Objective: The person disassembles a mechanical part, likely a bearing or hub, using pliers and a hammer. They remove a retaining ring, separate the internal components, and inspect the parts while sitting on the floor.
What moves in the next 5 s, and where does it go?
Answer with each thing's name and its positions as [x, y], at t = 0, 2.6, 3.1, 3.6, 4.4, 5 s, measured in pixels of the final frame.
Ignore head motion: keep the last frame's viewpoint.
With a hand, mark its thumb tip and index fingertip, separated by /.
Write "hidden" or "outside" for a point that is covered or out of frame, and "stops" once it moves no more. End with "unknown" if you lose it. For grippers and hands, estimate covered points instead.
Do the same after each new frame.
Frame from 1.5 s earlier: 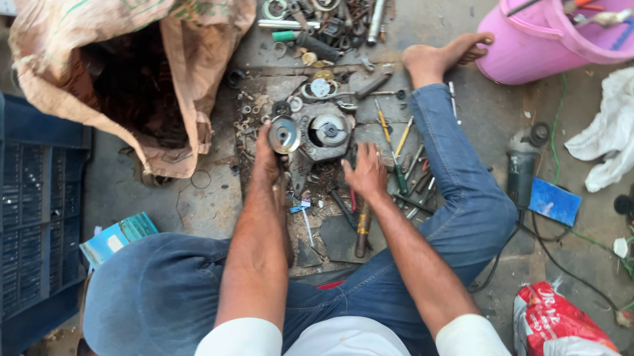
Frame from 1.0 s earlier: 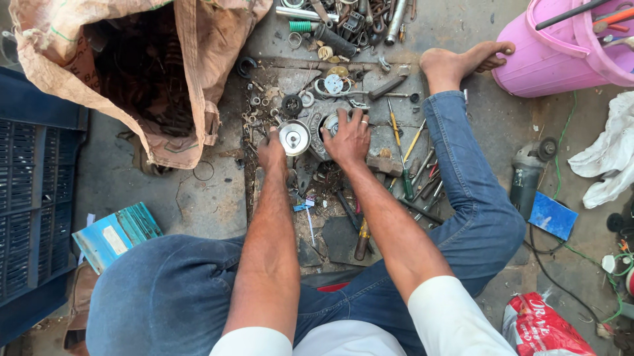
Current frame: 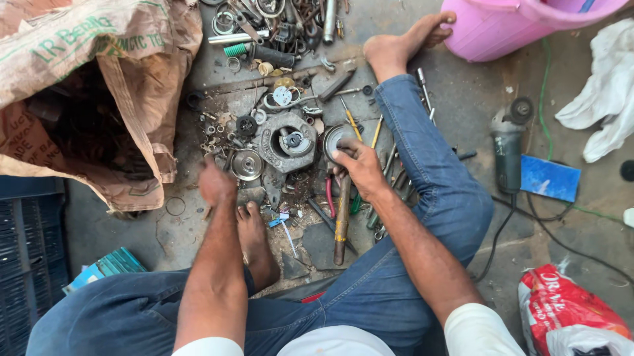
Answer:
flat grey metal disc: [340, 142] hidden outside hidden hidden hidden
metal hub with threaded tube and flange: [294, 142] hidden hidden [302, 198] [287, 209] [280, 197]
small black ring seal: hidden hidden hidden [389, 234] [352, 200] [331, 179]
right hand: [336, 156]/[336, 147] [458, 323]/[453, 323] outside/[531, 345] [377, 240]/[376, 225] [313, 206]/[324, 195] [352, 168]/[329, 162]

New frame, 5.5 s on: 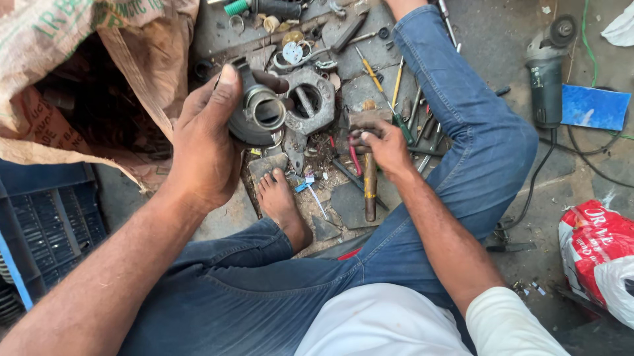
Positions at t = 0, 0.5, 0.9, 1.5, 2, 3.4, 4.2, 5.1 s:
metal hub with threaded tube and flange: [260, 109] [250, 113] [247, 112] [237, 100] [257, 107] [287, 130] [284, 146] [267, 121]
small silver metal insert: hidden hidden hidden hidden hidden hidden [291, 144] [304, 125]
left hand: [228, 70]/[273, 84] [211, 75]/[255, 82] [207, 77]/[255, 83] [200, 70]/[238, 76] [207, 72]/[261, 74] [273, 183]/[282, 95] [296, 193]/[272, 90] [277, 127]/[276, 101]
right hand: [365, 135]/[358, 124] [366, 150]/[361, 120] [364, 143]/[362, 118] [350, 19]/[338, 28] [331, 107]/[323, 99] [318, 138]/[301, 144] [296, 145]/[311, 141] [310, 134]/[331, 96]

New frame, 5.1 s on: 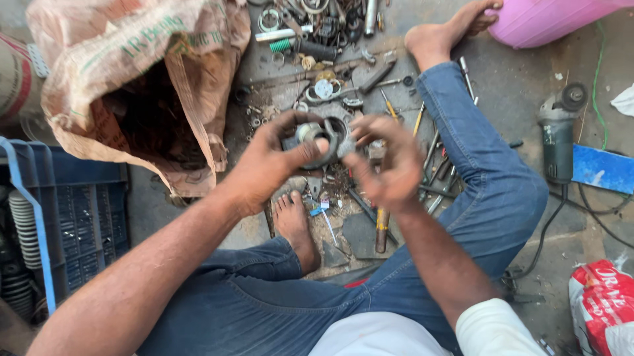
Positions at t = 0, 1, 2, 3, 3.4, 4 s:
metal hub with threaded tube and flange: [315, 140] [264, 99] [266, 100] [329, 134] stops
small silver metal insert: [347, 147] [373, 151] [378, 139] stops
left hand: [324, 146]/[323, 125] [276, 101]/[261, 72] [264, 102]/[253, 86] [330, 135]/[317, 124] [338, 142]/[328, 127] [338, 148]/[323, 126]
right hand: [351, 157]/[374, 126] [366, 154]/[367, 144] [368, 140]/[371, 129] [373, 135]/[378, 124] [371, 139]/[378, 129] [371, 139]/[378, 129]

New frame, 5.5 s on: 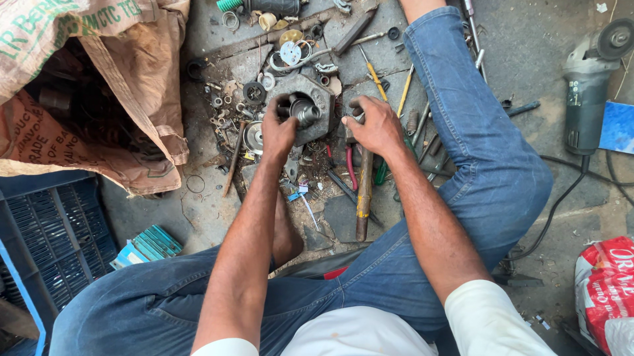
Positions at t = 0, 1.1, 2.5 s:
left hand: [295, 123]/[287, 98] [277, 105]/[276, 106] [262, 123]/[264, 126]
right hand: [345, 120]/[355, 105] [349, 117]/[357, 102] [358, 168]/[372, 168]

